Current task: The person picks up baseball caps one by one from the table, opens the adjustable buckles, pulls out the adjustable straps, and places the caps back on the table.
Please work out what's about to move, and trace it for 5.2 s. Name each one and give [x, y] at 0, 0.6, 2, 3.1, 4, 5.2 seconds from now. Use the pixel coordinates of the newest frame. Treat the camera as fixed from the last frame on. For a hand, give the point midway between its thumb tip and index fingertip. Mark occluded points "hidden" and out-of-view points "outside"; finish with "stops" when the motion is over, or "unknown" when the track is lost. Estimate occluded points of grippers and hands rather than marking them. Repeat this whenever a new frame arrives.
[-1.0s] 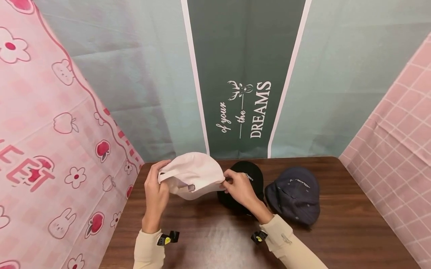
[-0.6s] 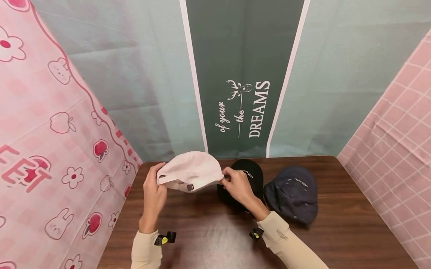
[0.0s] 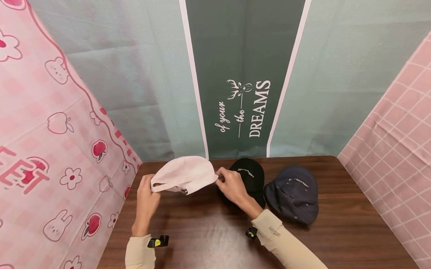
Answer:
pale pink baseball cap: [185, 174] [182, 177] [186, 186] stops
left hand: [159, 182] [157, 185] [158, 194] [162, 196] [162, 196] [187, 189]
right hand: [219, 179] [215, 178] [212, 186] [211, 194] [210, 196] [215, 192]

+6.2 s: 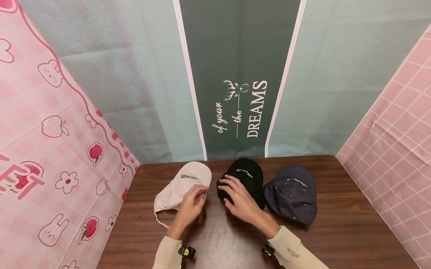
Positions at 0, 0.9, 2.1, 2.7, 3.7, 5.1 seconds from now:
black baseball cap: [242, 184] [240, 183] [239, 183] [237, 184] [234, 186] [232, 185]
left hand: [210, 195] [222, 198] [222, 201] [227, 205] [243, 209] [240, 199]
right hand: [225, 195] [247, 197] [251, 196] [250, 189] [247, 185] [245, 190]

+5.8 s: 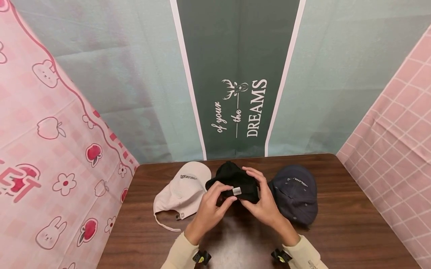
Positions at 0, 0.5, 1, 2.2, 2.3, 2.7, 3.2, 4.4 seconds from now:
black baseball cap: [233, 184] [239, 188] [240, 207] [239, 209] [239, 210] [239, 215] [239, 221] [241, 222]
left hand: [239, 196] [242, 195] [242, 194] [237, 188] [237, 188] [242, 185] [241, 188] [233, 189]
right hand: [247, 186] [252, 188] [256, 187] [249, 186] [249, 186] [246, 189] [246, 192] [247, 194]

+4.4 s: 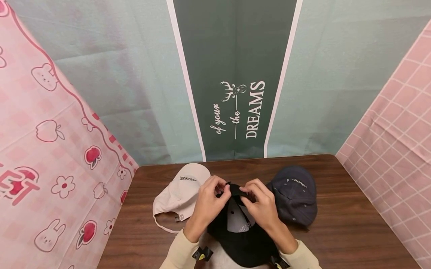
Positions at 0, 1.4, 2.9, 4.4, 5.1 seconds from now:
left hand: [231, 189] [223, 188] [216, 186] [226, 185] [233, 187]

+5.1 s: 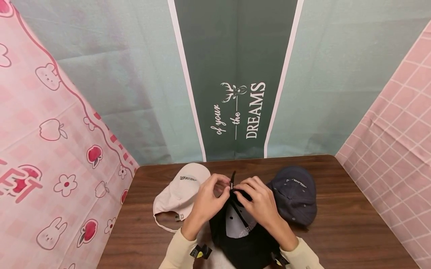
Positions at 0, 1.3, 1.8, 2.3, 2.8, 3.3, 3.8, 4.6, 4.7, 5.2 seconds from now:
left hand: [234, 187] [232, 194] [228, 196] [226, 196] [225, 197] [229, 194] [233, 190] [230, 191] [227, 190] [214, 186]
right hand: [239, 192] [244, 189] [247, 187] [248, 187] [248, 187] [246, 188] [243, 191] [248, 188] [249, 187] [250, 183]

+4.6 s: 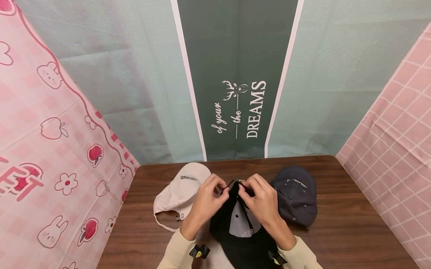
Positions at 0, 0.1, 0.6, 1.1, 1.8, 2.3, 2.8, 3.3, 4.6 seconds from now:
black baseball cap: [243, 226] [244, 226] [244, 225] [244, 224] [241, 226] [238, 227] [231, 220] [225, 212] [223, 181]
left hand: [230, 191] [228, 190] [215, 186] [211, 184] [235, 188] [230, 189] [220, 183] [212, 178] [211, 175]
right hand: [248, 189] [250, 188] [250, 184] [248, 183] [240, 188] [238, 190] [239, 195] [243, 209] [251, 183]

